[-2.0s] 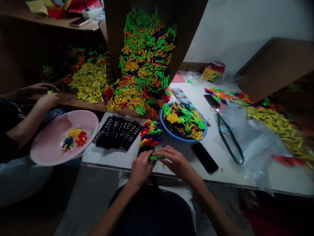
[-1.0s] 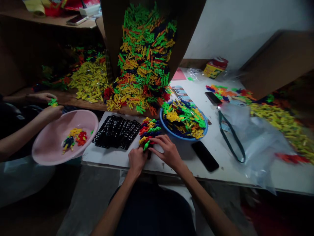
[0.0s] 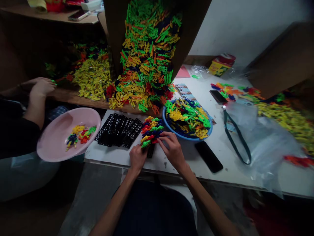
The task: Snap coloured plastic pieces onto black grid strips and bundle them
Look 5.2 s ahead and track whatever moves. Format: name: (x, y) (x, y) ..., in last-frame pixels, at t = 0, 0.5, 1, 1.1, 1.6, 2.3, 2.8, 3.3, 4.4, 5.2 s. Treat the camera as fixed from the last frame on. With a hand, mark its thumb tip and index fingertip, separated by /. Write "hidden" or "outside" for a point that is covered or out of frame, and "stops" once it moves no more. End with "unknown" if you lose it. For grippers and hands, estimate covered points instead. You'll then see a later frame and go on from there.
yellow plastic piece: hidden hidden hidden hidden hidden hidden hidden hidden (165, 153) (157, 141)
left hand: (148, 146)/(146, 148) (148, 145)/(148, 146) (146, 145)/(146, 148) (146, 146)/(146, 148) (147, 145)/(144, 149) (143, 146)/(144, 149) (146, 144)/(146, 147) (146, 145)/(146, 148) (157, 153)/(157, 152) (154, 144)/(152, 146)
right hand: (160, 140)/(158, 140) (158, 142)/(157, 140) (158, 141)/(156, 139) (158, 141)/(156, 139) (157, 141)/(155, 137) (148, 139)/(146, 137) (152, 139)/(150, 136) (150, 137)/(149, 137) (171, 157)/(165, 153) (160, 143)/(158, 141)

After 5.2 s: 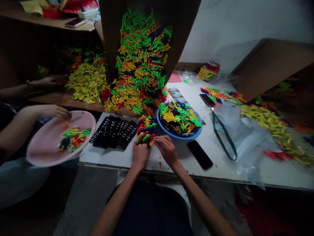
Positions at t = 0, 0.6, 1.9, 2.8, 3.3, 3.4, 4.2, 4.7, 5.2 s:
orange plastic piece: hidden hidden (132, 142) (135, 140) (137, 140) (137, 140) (141, 137) stops
dark blue plastic piece: hidden hidden hidden hidden hidden hidden (184, 134) (159, 145) (141, 149)
left hand: (149, 144)/(147, 147) (148, 146)/(148, 146) (138, 148)/(136, 147) (141, 144)/(139, 146) (140, 145)/(139, 145) (140, 144)/(139, 146) (143, 144)/(141, 143) (159, 152)/(158, 150) (142, 149)/(142, 147)
right hand: (155, 143)/(153, 141) (158, 135)/(156, 134) (153, 149)/(149, 145) (148, 138)/(146, 136) (141, 140)/(140, 139) (142, 140)/(141, 141) (185, 132)/(187, 136) (159, 158)/(159, 155) (147, 163)/(143, 157)

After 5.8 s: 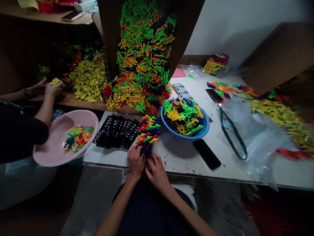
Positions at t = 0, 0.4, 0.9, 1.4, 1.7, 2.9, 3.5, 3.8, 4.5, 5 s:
dark blue plastic piece: hidden hidden hidden hidden hidden (202, 133) (159, 148) (154, 148) (148, 145) hidden
left hand: (144, 149)/(143, 148) (143, 148)/(142, 145) (145, 147)/(144, 148) (146, 145)/(143, 146) (146, 145)/(144, 148) (160, 161)/(160, 155) (152, 152)/(152, 147) (150, 150)/(148, 147) (148, 149)/(147, 148) (152, 146)/(153, 146)
right hand: (147, 166)/(144, 158) (148, 148)/(145, 142) (147, 140)/(147, 140) (184, 125)/(184, 122) (194, 128)/(198, 128) (192, 130)/(205, 114) (159, 151)/(158, 144) (156, 151)/(153, 145) (153, 145)/(151, 142) (172, 133)/(171, 127)

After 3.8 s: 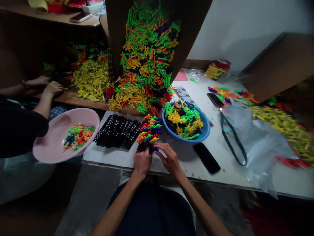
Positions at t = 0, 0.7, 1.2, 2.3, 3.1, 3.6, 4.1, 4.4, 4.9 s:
dark blue plastic piece: (154, 149) (148, 146) hidden hidden hidden hidden hidden hidden hidden
yellow plastic piece: hidden hidden hidden (159, 151) (154, 159) (145, 152) (142, 143) (144, 140) (145, 137)
left hand: (150, 151)/(148, 148) (148, 150)/(147, 149) (151, 147)/(153, 147) (152, 152)/(153, 144) (152, 167)/(152, 167) (146, 157)/(147, 155) (143, 146)/(141, 147) (144, 148)/(142, 143) (143, 145)/(143, 143)
right hand: (156, 152)/(153, 146) (153, 147)/(152, 143) (172, 135)/(172, 129) (157, 153)/(153, 146) (157, 152)/(154, 155) (160, 144)/(153, 145) (150, 142)/(146, 136) (144, 142)/(143, 139) (145, 139)/(144, 137)

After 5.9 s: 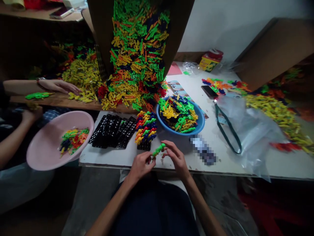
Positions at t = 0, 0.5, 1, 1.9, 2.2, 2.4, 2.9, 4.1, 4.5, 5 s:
green plastic piece: (158, 150) (145, 143) (144, 144) (144, 142) stops
green plastic piece: hidden hidden hidden hidden hidden hidden (192, 120) (153, 148) (153, 145) (153, 140)
left hand: (153, 158)/(154, 159) (142, 146)/(141, 147) (144, 147)/(143, 147) (143, 147)/(141, 146) (142, 147)/(141, 147) (142, 147)/(142, 146) (142, 153)/(140, 149) (148, 149)/(148, 148) (149, 150)/(149, 150) (149, 148)/(149, 147)
right hand: (166, 149)/(162, 144) (152, 140)/(147, 138) (150, 142)/(146, 137) (146, 139)/(144, 138) (145, 140)/(144, 139) (169, 123)/(171, 117) (186, 121)/(189, 116) (158, 148)/(156, 143) (156, 145)/(153, 140) (156, 143)/(155, 138)

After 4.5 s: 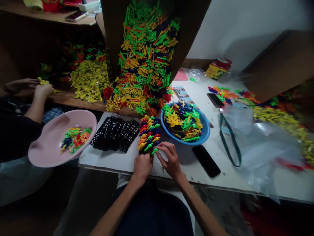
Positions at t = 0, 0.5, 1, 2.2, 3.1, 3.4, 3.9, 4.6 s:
dark blue plastic piece: hidden hidden hidden (181, 143) (143, 150) (141, 151) (142, 147) hidden
left hand: (150, 155)/(150, 155) (150, 154)/(150, 152) (150, 160)/(152, 156) (155, 157)/(156, 142) (138, 153)/(140, 154) (138, 153)/(140, 151) (138, 153)/(140, 148) (148, 164)/(147, 150)
right hand: (158, 152)/(155, 146) (158, 150)/(157, 144) (184, 120)/(190, 109) (182, 148)/(175, 138) (150, 151)/(145, 147) (151, 151)/(145, 148) (166, 137)/(166, 135) (186, 140)/(187, 140)

